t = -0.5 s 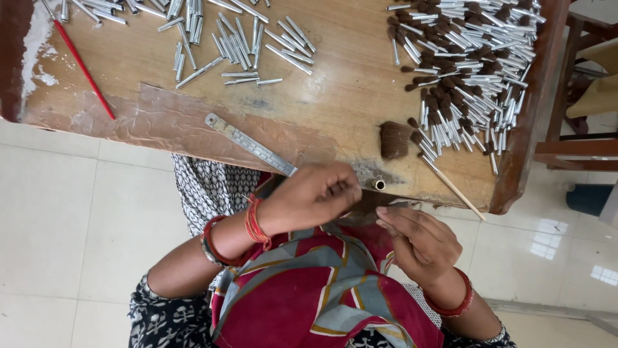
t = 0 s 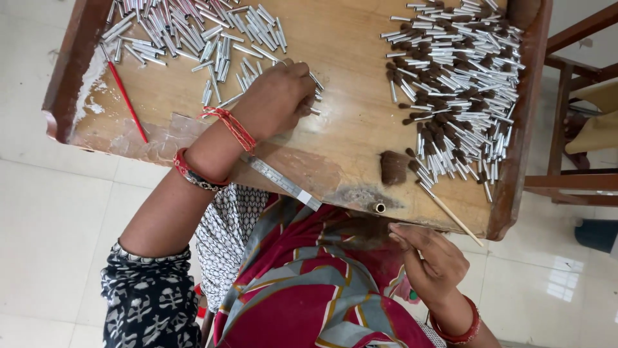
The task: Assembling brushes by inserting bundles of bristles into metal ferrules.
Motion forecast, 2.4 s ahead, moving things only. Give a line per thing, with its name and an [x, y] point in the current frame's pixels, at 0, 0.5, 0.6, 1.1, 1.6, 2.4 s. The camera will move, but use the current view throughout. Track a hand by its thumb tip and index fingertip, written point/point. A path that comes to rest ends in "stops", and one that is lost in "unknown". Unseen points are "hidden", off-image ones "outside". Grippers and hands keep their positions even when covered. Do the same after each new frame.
silver metal ferrule: [325, 152] [369, 221] [371, 225] [375, 230] [372, 220] [372, 222]
silver metal ferrule: [313, 110] [310, 145] [314, 144] [329, 127] [338, 114] [338, 99]
left hand: [304, 106]/[301, 104] [356, 215]/[360, 209] [357, 218]/[361, 213] [361, 222]/[366, 222] [358, 218]/[361, 212] [359, 222]/[360, 213]
right hand: [401, 233]/[400, 223] [393, 235]/[395, 227] [393, 236]/[395, 228] [388, 238]/[392, 231] [384, 232]/[384, 217] [386, 241]/[397, 206]

